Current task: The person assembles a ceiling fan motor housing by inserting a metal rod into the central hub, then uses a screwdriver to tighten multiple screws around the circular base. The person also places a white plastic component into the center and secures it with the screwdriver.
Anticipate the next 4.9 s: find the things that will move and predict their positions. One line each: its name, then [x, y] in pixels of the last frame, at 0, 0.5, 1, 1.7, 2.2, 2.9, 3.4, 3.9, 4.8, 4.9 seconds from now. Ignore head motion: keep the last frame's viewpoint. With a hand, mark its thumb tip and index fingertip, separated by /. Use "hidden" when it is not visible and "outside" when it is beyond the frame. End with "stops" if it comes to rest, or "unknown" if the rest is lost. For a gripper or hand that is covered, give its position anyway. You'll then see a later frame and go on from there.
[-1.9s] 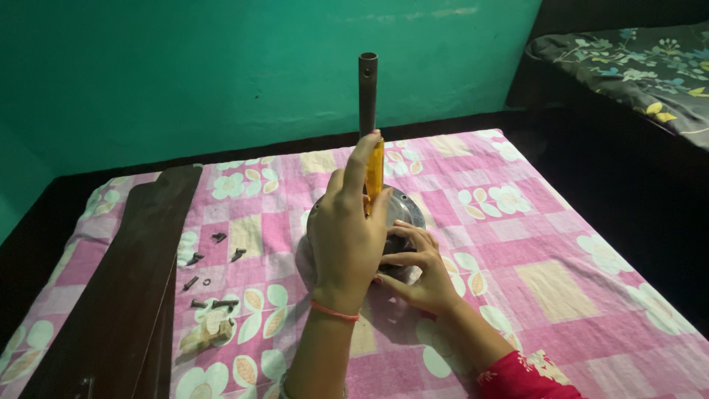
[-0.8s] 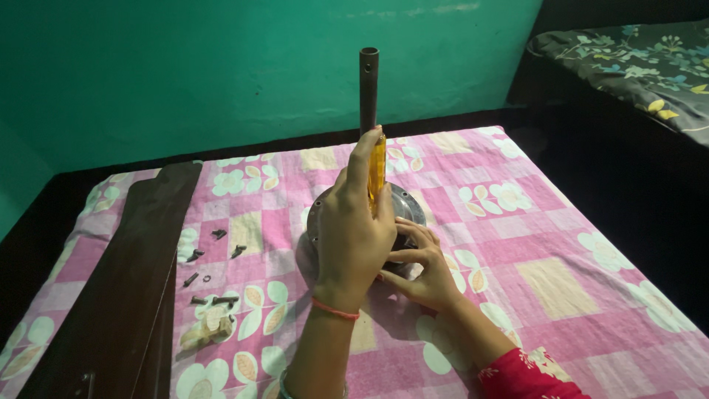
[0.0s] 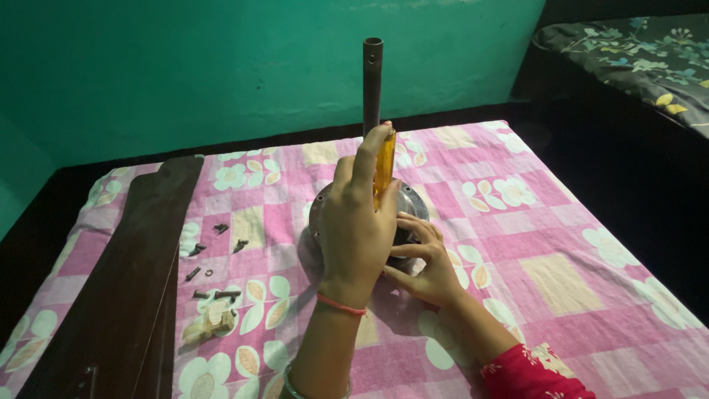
yellow-handled screwdriver: [382, 183] [383, 180] [379, 181] [375, 183] [372, 184] [379, 187] [276, 260] [240, 301] stops
fan motor housing with metal rod: [399, 211] [399, 211] [399, 211] [399, 211] [399, 211] [399, 211] [399, 211] [366, 223] [355, 222] [356, 221]
left hand: [395, 185]/[381, 129] [393, 179]/[385, 120] [392, 188]/[379, 129] [387, 187]/[370, 125] [386, 186]/[363, 122] [390, 189]/[371, 120] [283, 236]/[254, 197] [311, 249]/[321, 222] [338, 270]/[342, 252] [323, 267]/[328, 249]
right hand: [383, 273]/[382, 254] [383, 273]/[382, 254] [383, 273]/[380, 254] [382, 272]/[381, 255] [383, 274]/[382, 259] [382, 274]/[380, 257] [382, 276]/[380, 260] [367, 275]/[353, 257] [393, 269]/[390, 250] [391, 276]/[381, 253]

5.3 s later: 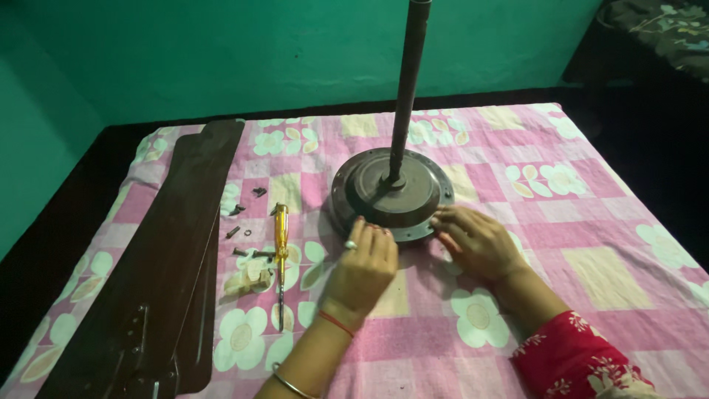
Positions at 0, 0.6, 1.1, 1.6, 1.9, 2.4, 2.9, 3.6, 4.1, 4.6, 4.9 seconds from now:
small dark screw: [233, 233] [233, 233] [233, 233] [229, 233] [226, 232] [224, 230] [314, 200] [367, 216] [386, 222] [412, 220] [413, 219]
small metal washer: [247, 233] [247, 233] [247, 233] [247, 233] [247, 233] [239, 231] [352, 216] [404, 230] [403, 230] [412, 224] hidden
left hand: [382, 247]/[381, 233] [363, 238]/[366, 227] [357, 244]/[362, 230] [273, 206]/[272, 204] [221, 233]/[222, 227] [224, 232]/[221, 233] [309, 207]/[309, 200] [362, 222]/[358, 213] [379, 228]/[379, 218] [405, 229]/[409, 215] [402, 231]/[408, 216]
right hand: [437, 233]/[434, 220] [433, 230]/[424, 216] [432, 240]/[419, 223] [360, 244]/[359, 225] [262, 229]/[258, 226] [246, 233]/[240, 229] [353, 219]/[350, 209] [412, 233]/[402, 224] [417, 235]/[404, 224] [422, 227]/[411, 215] [421, 227]/[411, 215]

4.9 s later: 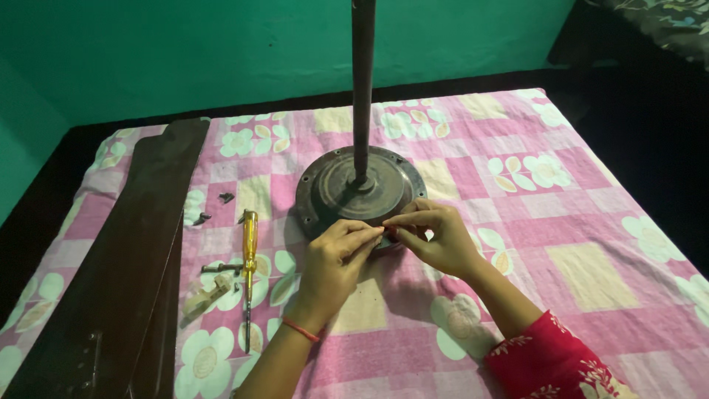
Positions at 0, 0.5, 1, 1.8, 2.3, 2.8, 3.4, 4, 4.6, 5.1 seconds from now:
yellow-handled screwdriver: [249, 269] [249, 269] [249, 269] [278, 200] [368, 163] [370, 167] [372, 166] [377, 170] [388, 169] [384, 167]
left hand: [375, 242]/[380, 226] [378, 245]/[385, 232] [299, 220]/[296, 211] [290, 195]/[279, 185] [383, 153]/[345, 80] [389, 161]/[356, 86] [392, 163]/[369, 89] [395, 170]/[372, 89] [408, 172]/[393, 98] [405, 173]/[384, 101]
right hand: [397, 234]/[386, 222] [396, 234]/[385, 224] [392, 240]/[382, 228] [385, 248]/[379, 231] stops

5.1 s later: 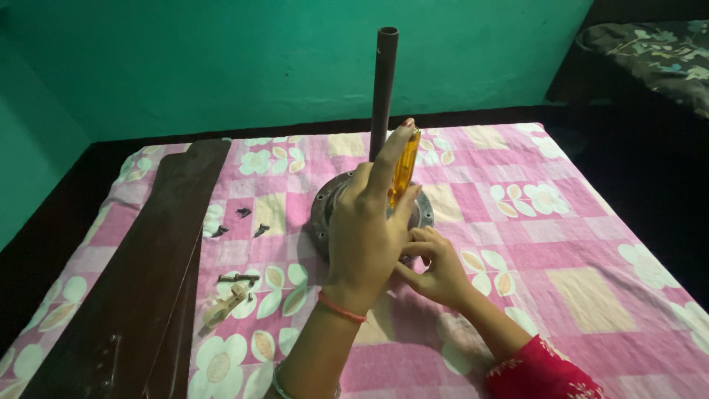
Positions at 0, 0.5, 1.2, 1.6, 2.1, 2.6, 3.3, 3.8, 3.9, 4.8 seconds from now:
yellow-handled screwdriver: [399, 188] [412, 194] [416, 188] [414, 196] [411, 177] [402, 179] [410, 197] [411, 191] [408, 189] [402, 187]
left hand: [416, 195]/[401, 130] [427, 185]/[420, 121] [436, 190]/[430, 135] [439, 192]/[432, 134] [431, 173]/[418, 128] [419, 177]/[410, 128] [429, 178]/[422, 134] [433, 179]/[424, 133] [426, 181]/[422, 132] [424, 179]/[416, 124]

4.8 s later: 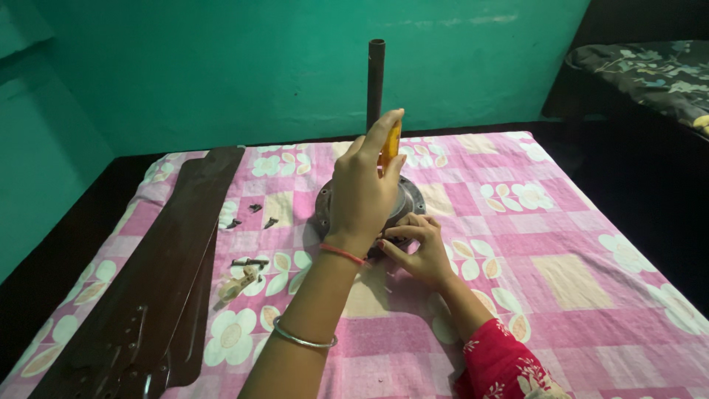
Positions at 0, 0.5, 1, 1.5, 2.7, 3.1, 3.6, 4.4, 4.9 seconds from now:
yellow-handled screwdriver: [388, 162] [388, 160] [387, 157] [394, 158] [392, 155] [388, 152] [399, 149] [379, 152] [341, 238]
left hand: [406, 156]/[398, 108] [402, 153]/[396, 100] [399, 160]/[386, 109] [402, 159]/[392, 101] [397, 154]/[389, 100] [398, 156]/[386, 100] [401, 161]/[397, 103] [395, 161]/[384, 100] [346, 248]/[358, 236]

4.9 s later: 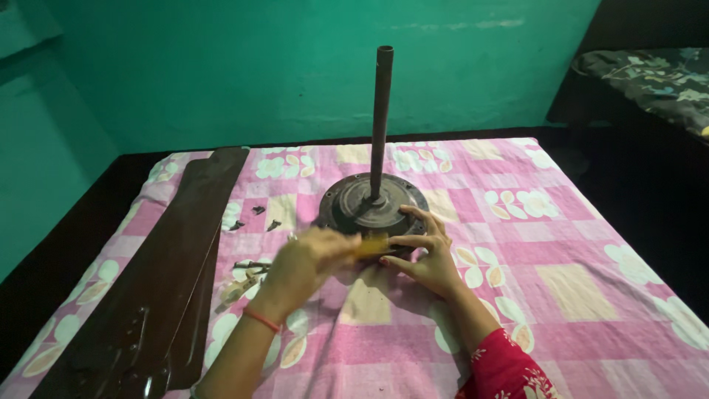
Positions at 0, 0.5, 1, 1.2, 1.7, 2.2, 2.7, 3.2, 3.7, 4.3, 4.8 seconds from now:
yellow-handled screwdriver: [349, 250] [321, 296] stops
fan motor housing with metal rod: [373, 208] [374, 208] [369, 208] [365, 212] [366, 211] [362, 213] [362, 212] [365, 215] [361, 212] [354, 215] [354, 215]
left hand: [353, 257]/[364, 245] [324, 250]/[333, 231] [336, 256]/[342, 241] [341, 266]/[349, 248] [323, 254]/[330, 238] [309, 249]/[316, 233] [332, 263]/[339, 251] [329, 255]/[336, 242] [342, 266]/[336, 243] [219, 238]/[219, 237] [222, 246]/[222, 246]
right hand: [387, 264]/[386, 242] [374, 267]/[365, 245] [390, 264]/[380, 242] [401, 259]/[397, 242] [389, 265]/[383, 250] [382, 269]/[378, 251] [402, 256]/[402, 241] [394, 267]/[387, 248] [379, 263]/[386, 246] [263, 274]/[261, 266] [240, 276]/[232, 268]

